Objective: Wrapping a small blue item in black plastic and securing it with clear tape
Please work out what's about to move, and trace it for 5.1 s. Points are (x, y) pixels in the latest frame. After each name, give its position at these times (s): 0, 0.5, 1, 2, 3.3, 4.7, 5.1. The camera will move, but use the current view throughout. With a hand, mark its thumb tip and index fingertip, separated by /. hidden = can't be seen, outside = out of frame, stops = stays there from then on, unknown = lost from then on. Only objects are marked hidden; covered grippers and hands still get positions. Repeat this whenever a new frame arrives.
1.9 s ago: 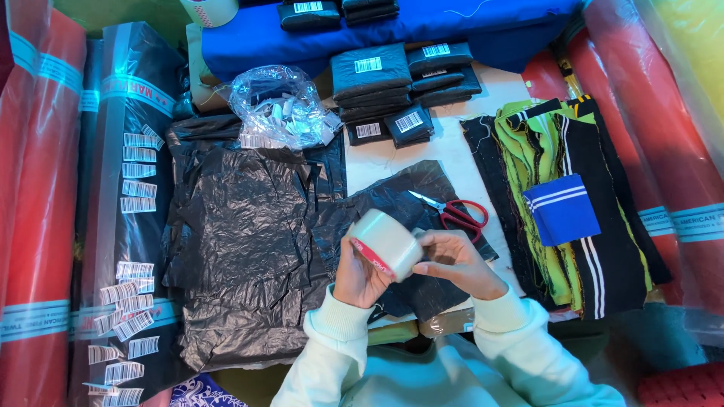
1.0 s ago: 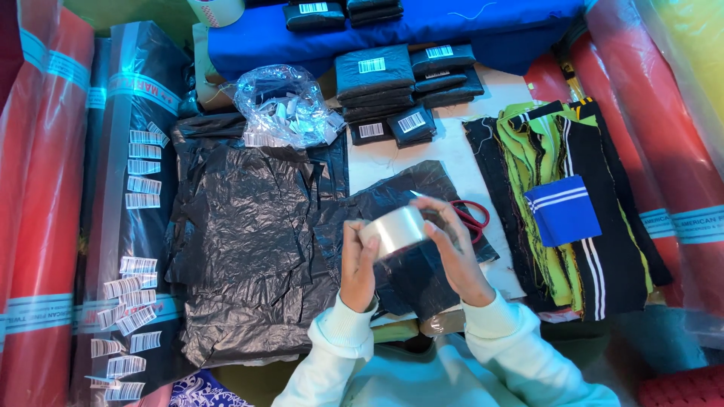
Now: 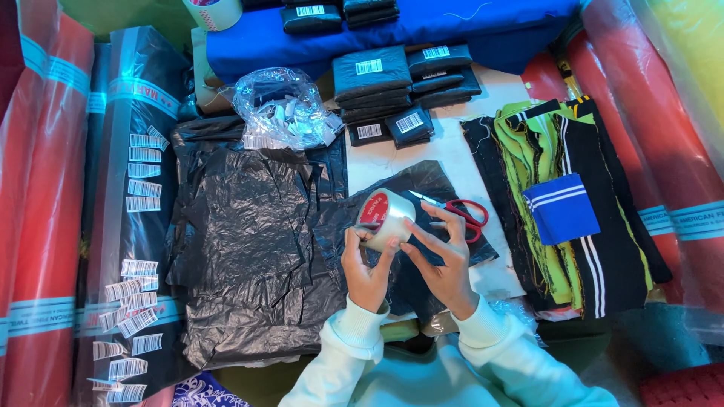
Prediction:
clear tape roll with red core: (385, 219) (384, 220) (387, 235) (388, 242) (395, 250) (398, 247) (399, 243)
left hand: (393, 238)/(373, 248) (406, 240)/(382, 253) (381, 228)/(374, 203) (388, 241)/(376, 212) (378, 221)/(381, 217) (372, 223)/(377, 234) (369, 225)/(377, 234)
right hand: (406, 243)/(406, 221) (413, 239)/(418, 209) (420, 242)/(416, 216) (419, 243)/(411, 231) (404, 272)/(393, 235) (407, 267)/(412, 249) (412, 256)/(409, 243)

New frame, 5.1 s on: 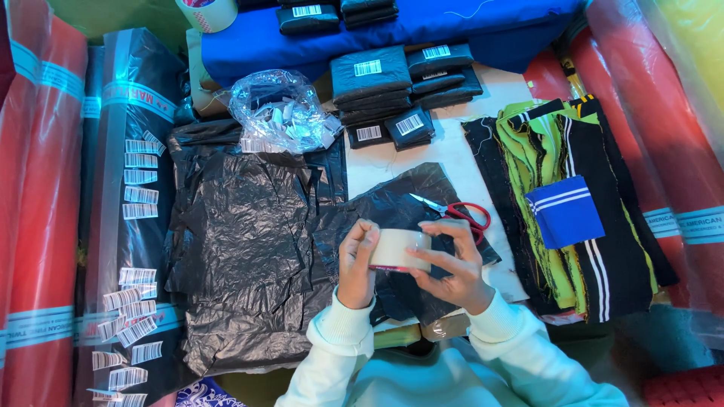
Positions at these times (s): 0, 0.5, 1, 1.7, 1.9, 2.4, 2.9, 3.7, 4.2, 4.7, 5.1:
clear tape roll with red core: (400, 250) (400, 230) (393, 236) (386, 256) (390, 255) (394, 256) (396, 255) (395, 252) (395, 250) (413, 241) (415, 234)
left hand: (370, 231)/(378, 240) (387, 244)/(380, 245) (364, 243)/(363, 226) (369, 248)/(373, 226) (377, 257)/(374, 229) (386, 263)/(378, 233) (390, 261)/(380, 233) (385, 258)/(378, 234) (386, 254)/(379, 231) (382, 237)/(389, 217) (410, 242)/(409, 225)
right hand: (414, 264)/(411, 251) (442, 239)/(427, 231) (419, 244)/(411, 223) (411, 264)/(415, 237) (404, 294)/(428, 229) (405, 269)/(427, 236) (408, 267)/(432, 240) (406, 265)/(428, 245) (406, 257)/(427, 254) (397, 259)/(433, 212) (403, 249)/(428, 215)

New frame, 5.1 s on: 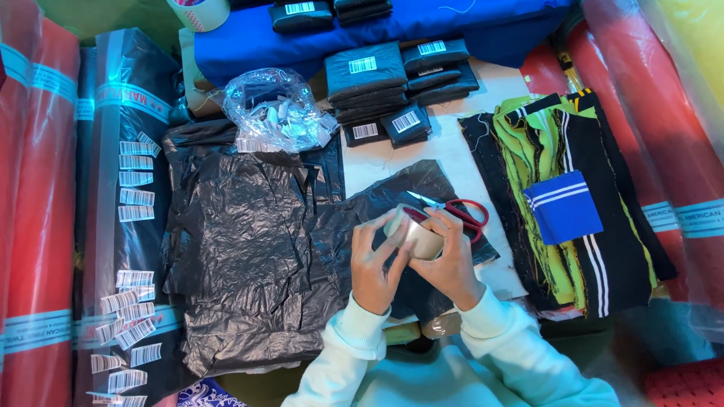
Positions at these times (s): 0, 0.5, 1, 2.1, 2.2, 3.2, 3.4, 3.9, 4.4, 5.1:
clear tape roll with red core: (414, 232) (413, 234) (418, 233) (425, 227) (426, 228) (425, 226) (424, 226) (426, 228) (413, 245) (414, 263)
left hand: (408, 240)/(408, 223) (403, 232)/(397, 232) (400, 230)/(401, 236) (412, 226)/(410, 226) (412, 226)/(408, 227) (411, 226)/(409, 226) (410, 224)/(407, 225) (400, 221)/(405, 228) (415, 267)/(412, 209) (415, 282)/(422, 224)
right hand: (402, 247)/(427, 212) (399, 255)/(420, 224) (403, 254)/(417, 222) (411, 249)/(425, 208) (410, 250)/(422, 208) (409, 244)/(421, 202) (408, 246)/(420, 204) (416, 244)/(430, 194) (421, 273)/(425, 205) (425, 257)/(423, 254)

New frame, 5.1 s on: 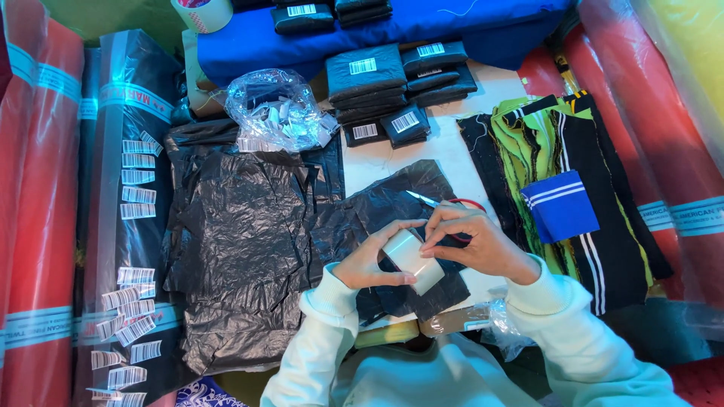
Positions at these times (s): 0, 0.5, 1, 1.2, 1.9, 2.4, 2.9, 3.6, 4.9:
clear tape roll with red core: (413, 260) (410, 255) (409, 260) (407, 262) (407, 261) (407, 259) (400, 250) (406, 255) (421, 255)
left hand: (414, 279)/(421, 222) (410, 274)/(418, 220) (409, 277)/(417, 225) (410, 278)/(419, 225) (408, 274)/(420, 227) (413, 273)/(418, 226) (399, 257)/(408, 226) (401, 262)/(415, 232) (414, 244)/(431, 248)
right hand: (423, 254)/(422, 251) (426, 253)/(427, 251) (426, 251)/(424, 247) (423, 250)/(426, 248) (425, 257)/(425, 242) (423, 250)/(428, 247) (421, 257)/(423, 253) (415, 241)/(414, 244) (430, 215)/(428, 217)

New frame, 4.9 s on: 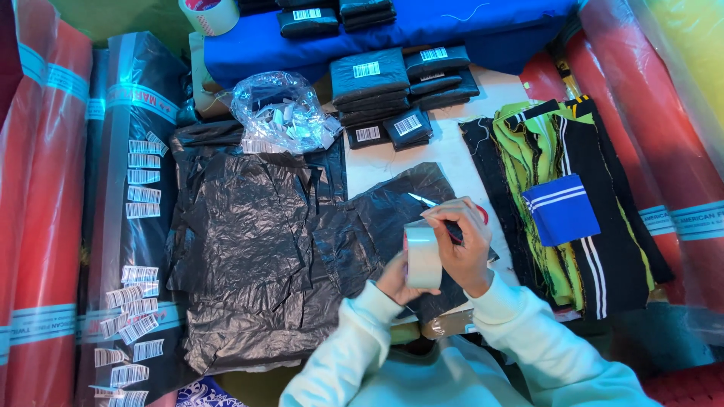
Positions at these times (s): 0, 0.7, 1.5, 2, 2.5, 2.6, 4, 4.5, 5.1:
clear tape roll with red core: (422, 256) (425, 225) (442, 216) (475, 259) (464, 264) (469, 257) (463, 276) (468, 308) (459, 308)
red-handled scissors: (436, 206) (436, 206) (436, 206) (436, 206) (458, 205) (470, 198) (495, 200) stops
left hand: (415, 246)/(432, 249) (422, 251)/(422, 239) (385, 264)/(370, 238) (357, 246)/(344, 219) (404, 273)/(387, 230) (393, 274)/(371, 231) (328, 255)/(327, 238) (374, 264)/(368, 247) (383, 255)/(378, 248)
right hand: (431, 216)/(429, 218) (455, 186)/(455, 190) (465, 201)/(466, 203) (484, 213)/(483, 217) (460, 217)/(447, 212) (470, 208)/(461, 202) (443, 226)/(447, 227) (440, 257)/(441, 257) (431, 260)/(429, 264)

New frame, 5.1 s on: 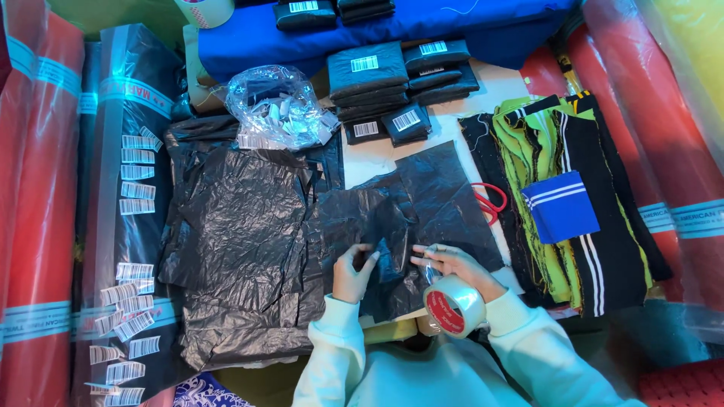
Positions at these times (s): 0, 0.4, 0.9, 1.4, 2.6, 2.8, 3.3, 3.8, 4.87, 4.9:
clear tape roll with red core: (454, 306) (460, 309) (470, 301) (478, 300) (501, 287) (512, 283) (522, 272) (510, 268) (493, 289) (495, 288)
black plastic sheet: (382, 232) (382, 232) (382, 232) (382, 232) (382, 232) (382, 232) (378, 233) (382, 227) (370, 192) (370, 192)
small black plastic piece: (391, 243) (397, 242) (365, 236) (321, 237) (255, 208) (251, 209) hidden hidden hidden hidden
small black plastic piece: hidden hidden hidden hidden (446, 218) (458, 215) (465, 201) (460, 203) (425, 235) (423, 233)
left hand: (378, 253)/(373, 246) (379, 248)/(375, 236) (332, 242)/(335, 231) (300, 249)/(297, 212) (286, 234)/(250, 219) (268, 238)/(259, 224) (407, 261)/(404, 235) (367, 238)/(353, 214) (401, 249)/(384, 222) (402, 250)/(385, 220)
right hand: (425, 259)/(424, 262) (433, 260)/(429, 257) (443, 248)/(441, 249) (452, 249)/(443, 246) (481, 230)/(483, 233) (491, 227)/(494, 230) (512, 211)/(514, 215) (495, 218)/(496, 219) (464, 236)/(469, 237) (465, 236)/(470, 236)

